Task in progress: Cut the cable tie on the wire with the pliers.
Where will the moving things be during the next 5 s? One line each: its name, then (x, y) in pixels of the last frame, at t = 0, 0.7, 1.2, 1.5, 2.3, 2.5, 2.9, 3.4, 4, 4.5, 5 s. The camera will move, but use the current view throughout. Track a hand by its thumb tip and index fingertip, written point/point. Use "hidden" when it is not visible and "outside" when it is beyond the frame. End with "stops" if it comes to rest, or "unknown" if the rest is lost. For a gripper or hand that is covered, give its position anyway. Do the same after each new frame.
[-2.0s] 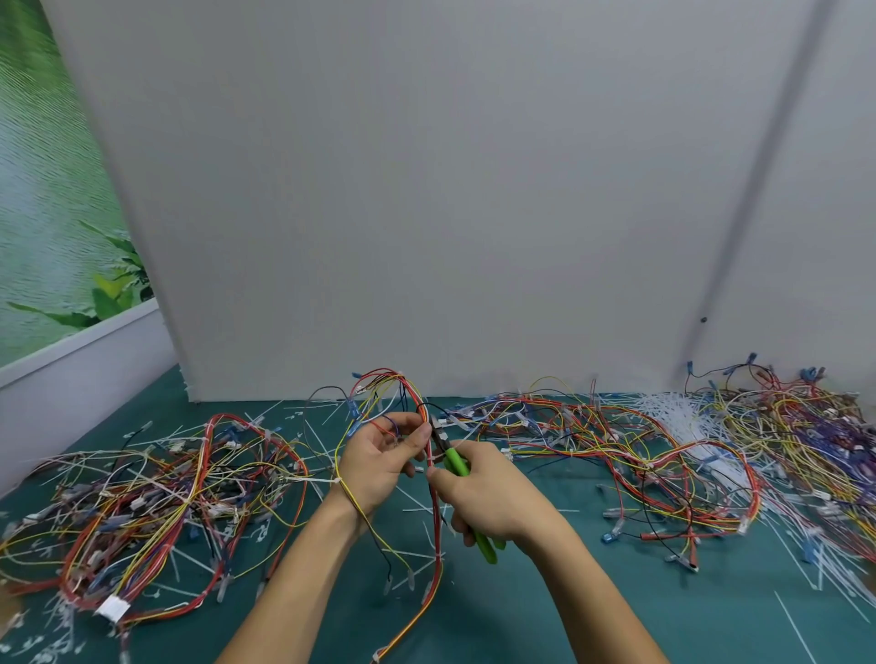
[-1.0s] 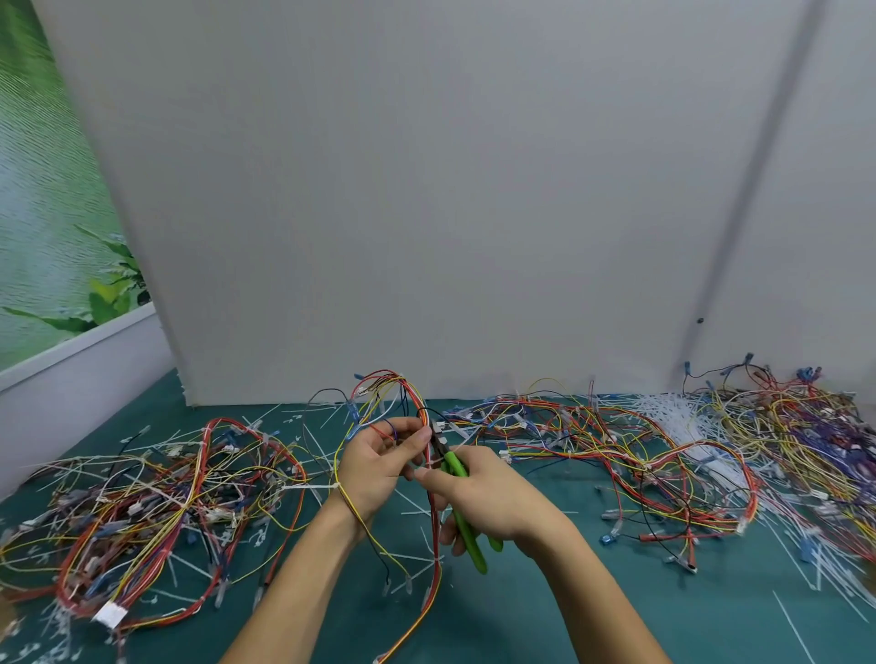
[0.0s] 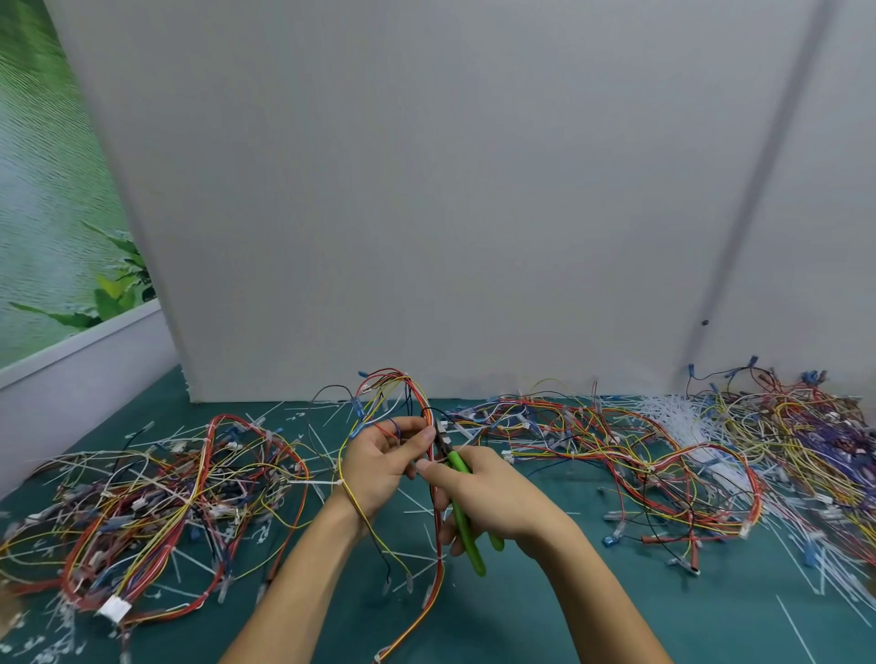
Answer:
left hand: (432, 432)/(430, 426) (431, 434)/(430, 428) (433, 436)/(431, 430) (435, 437)/(433, 433) (433, 437)/(433, 434) (435, 438)/(436, 438) stops
right hand: (419, 462)/(435, 484) (423, 469)/(441, 488) (422, 468)/(439, 489) (422, 475)/(442, 490) (426, 472)/(441, 488) (427, 472)/(446, 494) (423, 482)/(449, 496) (423, 475)/(447, 489) (428, 478)/(448, 489) (427, 468)/(447, 490) (432, 474)/(449, 489)

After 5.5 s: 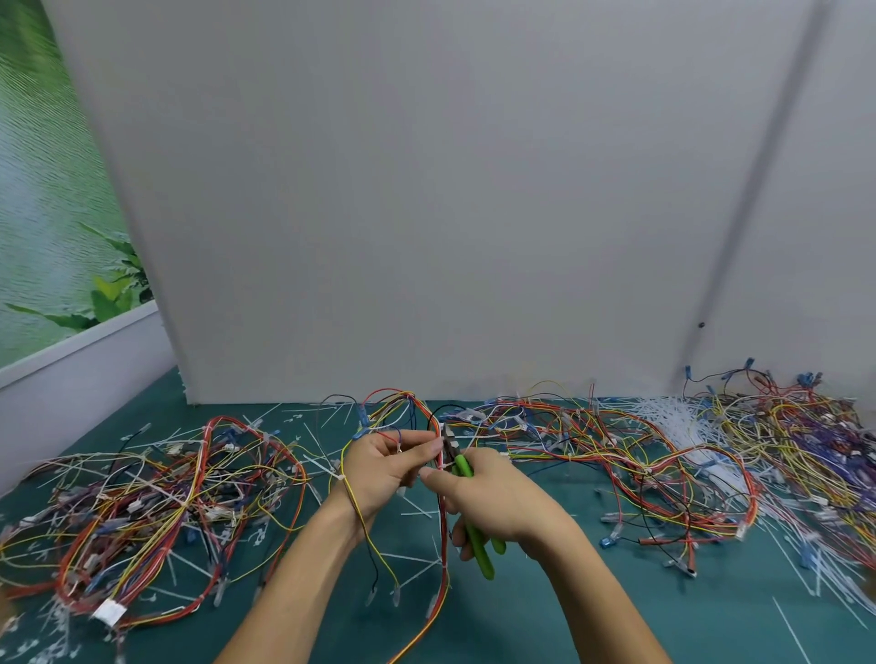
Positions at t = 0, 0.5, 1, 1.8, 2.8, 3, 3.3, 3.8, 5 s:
right hand: (423, 471)/(445, 491) (429, 484)/(444, 485) (419, 472)/(433, 466) (430, 483)/(428, 453) (417, 475)/(426, 452) (426, 471)/(428, 456) (424, 468)/(430, 463) stops

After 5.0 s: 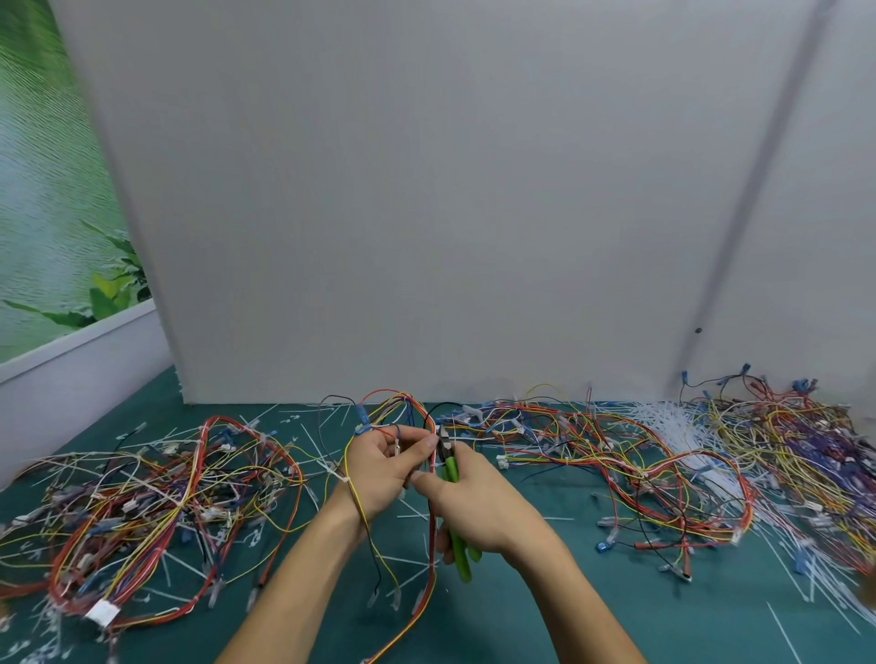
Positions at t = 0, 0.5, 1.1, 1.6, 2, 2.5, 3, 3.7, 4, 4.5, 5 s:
green-handled cutting pliers: (457, 502) (452, 504) (462, 501) (462, 501) (460, 495) (462, 489) (456, 488) (485, 483) (492, 465) (481, 464) (484, 456)
left hand: (433, 440)/(431, 439) (430, 437)/(429, 436) (425, 431)/(427, 433) (421, 430)/(426, 437) (416, 423)/(420, 425) (415, 419)/(417, 421) (412, 417)/(414, 423) (419, 421)/(423, 426) (430, 429)/(430, 430) (438, 435)/(433, 432) (440, 441)/(438, 443)
right hand: (414, 471)/(425, 469) (409, 478)/(426, 467) (426, 470)/(428, 459) (420, 466)/(424, 463) (419, 457)/(429, 459) (417, 455)/(429, 458) (440, 469)/(427, 456) (459, 454)/(463, 457) (462, 436)/(468, 436) (450, 441)/(453, 426) (463, 417)/(456, 427)

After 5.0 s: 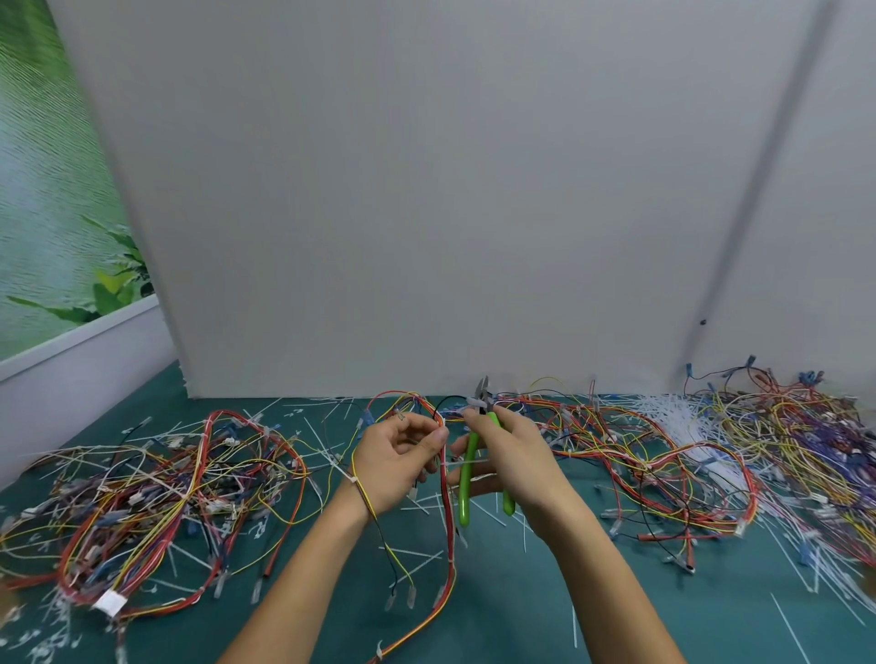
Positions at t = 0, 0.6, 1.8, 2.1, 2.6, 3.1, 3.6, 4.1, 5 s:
green-handled cutting pliers: (486, 449) (492, 438) (497, 451) (479, 485) (490, 464) (487, 479) (484, 466) (478, 471) (479, 481)
multicolored wire harness: (439, 449) (447, 452) (416, 433) (416, 433) (409, 431) (412, 428) (414, 430) (420, 432) (431, 439)
left hand: (442, 434)/(440, 435) (448, 452)/(448, 430) (408, 405)/(402, 386) (401, 399)/(396, 382) (402, 398)/(395, 377) (409, 400)/(398, 378) (414, 405)/(403, 382) (424, 409)/(414, 386) (434, 423)/(431, 401)
right hand: (465, 410)/(458, 420) (472, 410)/(469, 415) (472, 423)/(469, 425) (448, 451)/(445, 453) (463, 428)/(457, 430) (454, 468)/(442, 442) (454, 465)/(433, 417) (456, 466)/(441, 467) (449, 451)/(437, 463)

